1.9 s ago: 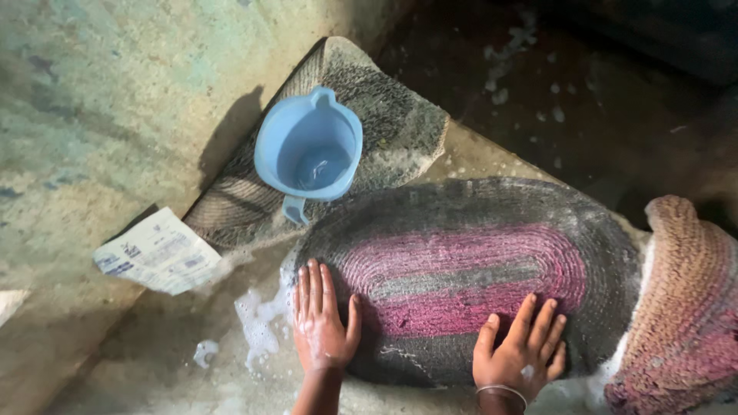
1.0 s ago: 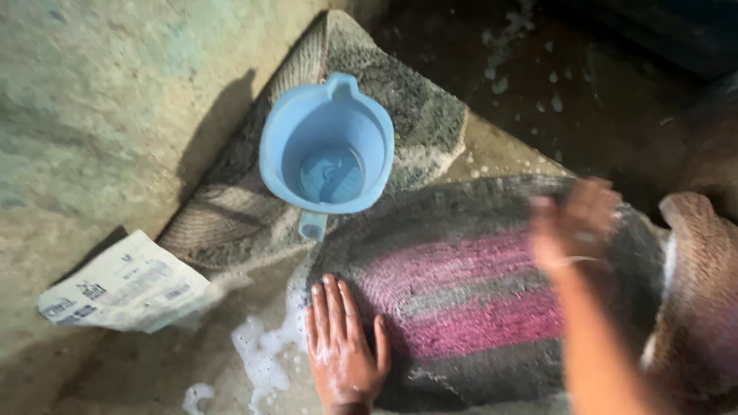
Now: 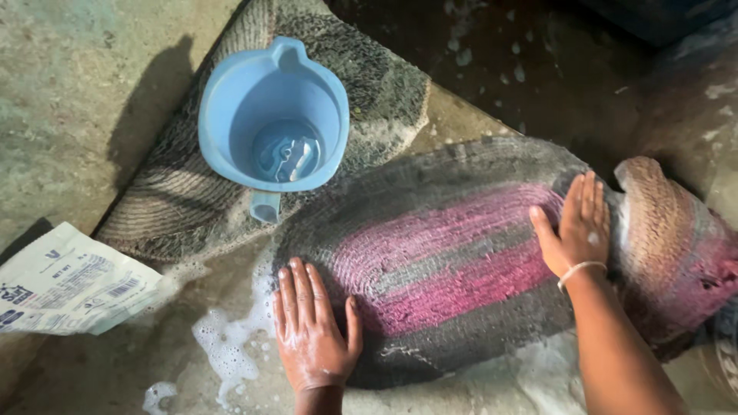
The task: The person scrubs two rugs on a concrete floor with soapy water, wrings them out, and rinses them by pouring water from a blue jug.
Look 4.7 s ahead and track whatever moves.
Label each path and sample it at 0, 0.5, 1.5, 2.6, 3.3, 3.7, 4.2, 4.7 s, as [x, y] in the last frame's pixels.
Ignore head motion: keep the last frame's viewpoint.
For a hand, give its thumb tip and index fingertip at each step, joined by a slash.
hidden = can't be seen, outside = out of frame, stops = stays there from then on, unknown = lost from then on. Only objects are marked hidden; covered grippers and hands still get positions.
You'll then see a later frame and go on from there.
left hand: [347, 301]/[303, 267] [347, 301]/[304, 266] [582, 248]/[541, 191] [382, 254]/[330, 214] [368, 273]/[314, 231] [562, 229]/[529, 175] [334, 291]/[290, 260] [338, 294]/[292, 263]
right hand: [534, 211]/[586, 180] [550, 213]/[605, 203] [485, 288]/[522, 252] [507, 279]/[537, 249] [512, 282]/[539, 250] [506, 285]/[538, 248] [510, 280]/[537, 250] [392, 291]/[446, 263]

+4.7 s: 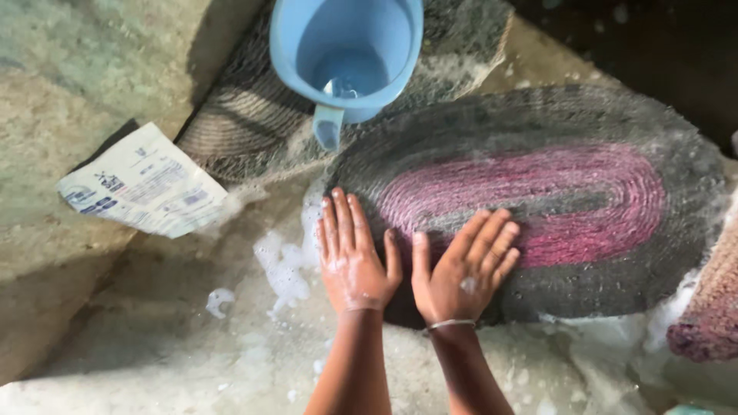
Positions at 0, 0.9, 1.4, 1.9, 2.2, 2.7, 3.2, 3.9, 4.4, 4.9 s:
grey and pink oval rug: [521, 205] [515, 221] [506, 214] [491, 222] [482, 220] [496, 216] [492, 215] [487, 213] [485, 208] [483, 208]
right hand: [439, 242]/[501, 221] [652, 159]/[713, 165] [609, 176]/[665, 167] [509, 219]/[525, 223] [510, 175]/[527, 194] [594, 124]/[632, 115] [561, 125]/[583, 114] [573, 106]/[585, 75] [554, 97]/[553, 92] [571, 97]/[573, 93]

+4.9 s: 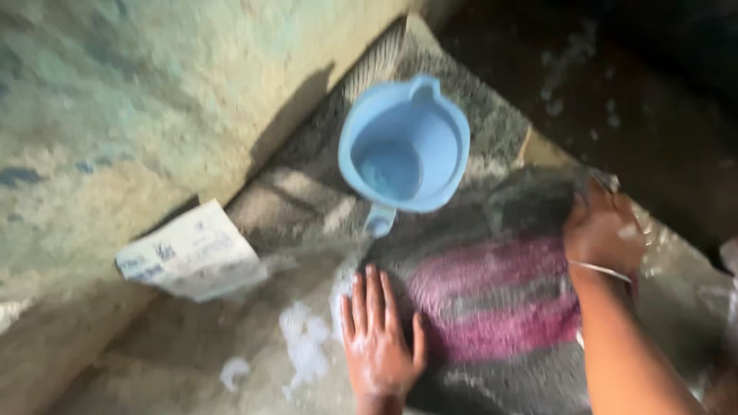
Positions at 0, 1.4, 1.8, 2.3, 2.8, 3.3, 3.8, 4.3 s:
grey and pink oval rug: [496, 297] [495, 298] [496, 299] [511, 302] [529, 303] [501, 295] [504, 297] [510, 282]
left hand: [415, 319]/[377, 277] [418, 319]/[380, 276] [419, 322]/[382, 278] [419, 325]/[385, 279] [420, 326]/[386, 279] [421, 323]/[388, 277] [423, 322]/[390, 275] [430, 321]/[391, 270]
right hand: [579, 209]/[580, 205] [561, 201]/[567, 198] [545, 213]/[554, 200] [633, 253]/[644, 269] [685, 293]/[703, 318] [644, 258]/[638, 284] [630, 260]/[626, 291] [631, 245]/[647, 264]

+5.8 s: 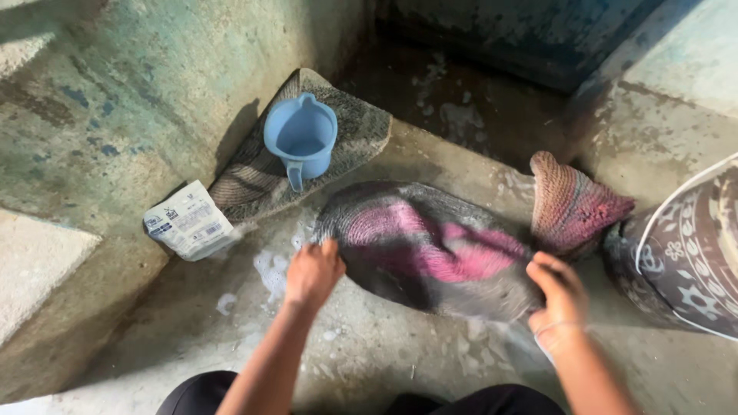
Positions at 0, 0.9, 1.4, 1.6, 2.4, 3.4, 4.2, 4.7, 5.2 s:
grey and pink oval rug: [429, 249] [412, 264] [403, 264] [404, 274] [427, 213] [410, 275] [438, 209] [403, 260] [409, 238]
left hand: [337, 259]/[330, 255] [316, 264]/[292, 246] [401, 232]/[380, 190] [404, 234]/[399, 212] [350, 223]/[344, 225] [339, 294]/[320, 292] [358, 201]/[338, 210] [402, 262]/[393, 232] [452, 218]/[442, 194]
right hand: [531, 269]/[539, 257] [480, 282]/[518, 280] [436, 313]/[431, 310] [436, 320]/[436, 307] [482, 260]/[502, 239] [483, 303]/[487, 314] [520, 237]/[536, 229] [456, 268]/[476, 260] [434, 258]/[463, 241]

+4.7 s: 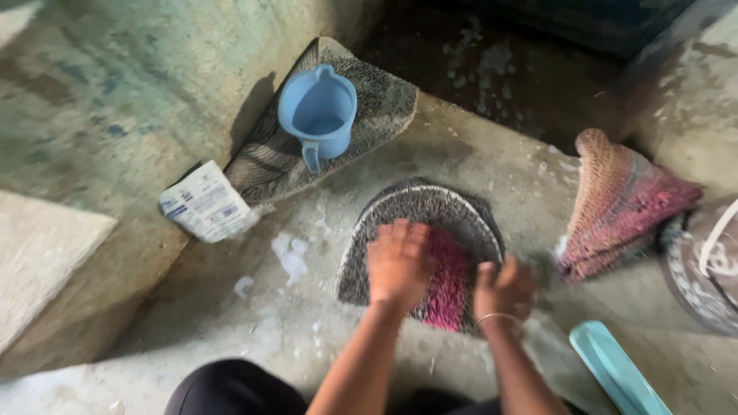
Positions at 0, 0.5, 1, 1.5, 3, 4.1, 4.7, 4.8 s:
grey and pink oval rug: [424, 259] [427, 218] stops
left hand: [423, 263]/[414, 228] [483, 215]/[473, 184] [456, 190]/[431, 182] [481, 206]/[473, 175] [376, 231]/[355, 206] [375, 231]/[352, 207] [366, 230]/[345, 210] [366, 234]/[346, 212]
right hand: [484, 269]/[509, 260] [459, 259]/[495, 241] [464, 255]/[499, 236] [462, 254]/[494, 234] [464, 258]/[495, 238] [444, 259]/[485, 237] [391, 232]/[416, 199] [358, 249]/[375, 210]

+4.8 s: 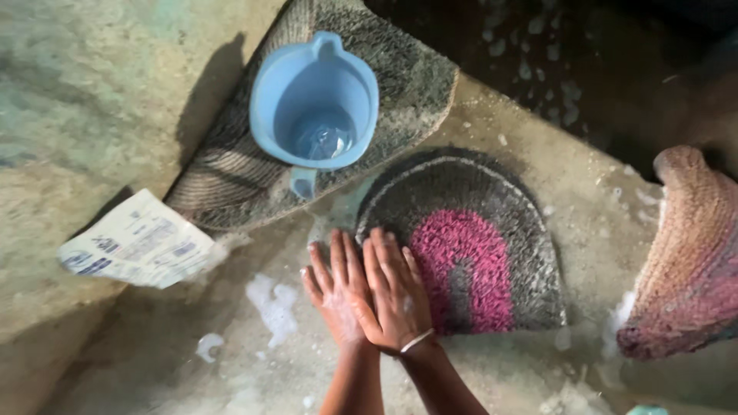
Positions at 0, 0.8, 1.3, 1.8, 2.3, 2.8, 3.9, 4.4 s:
right hand: [366, 294]/[389, 242] [419, 285]/[438, 227] [360, 282]/[375, 221] [357, 289]/[365, 250] [432, 217]/[453, 166] [466, 194]/[480, 144] [470, 254]/[491, 194] [511, 250]/[544, 203]

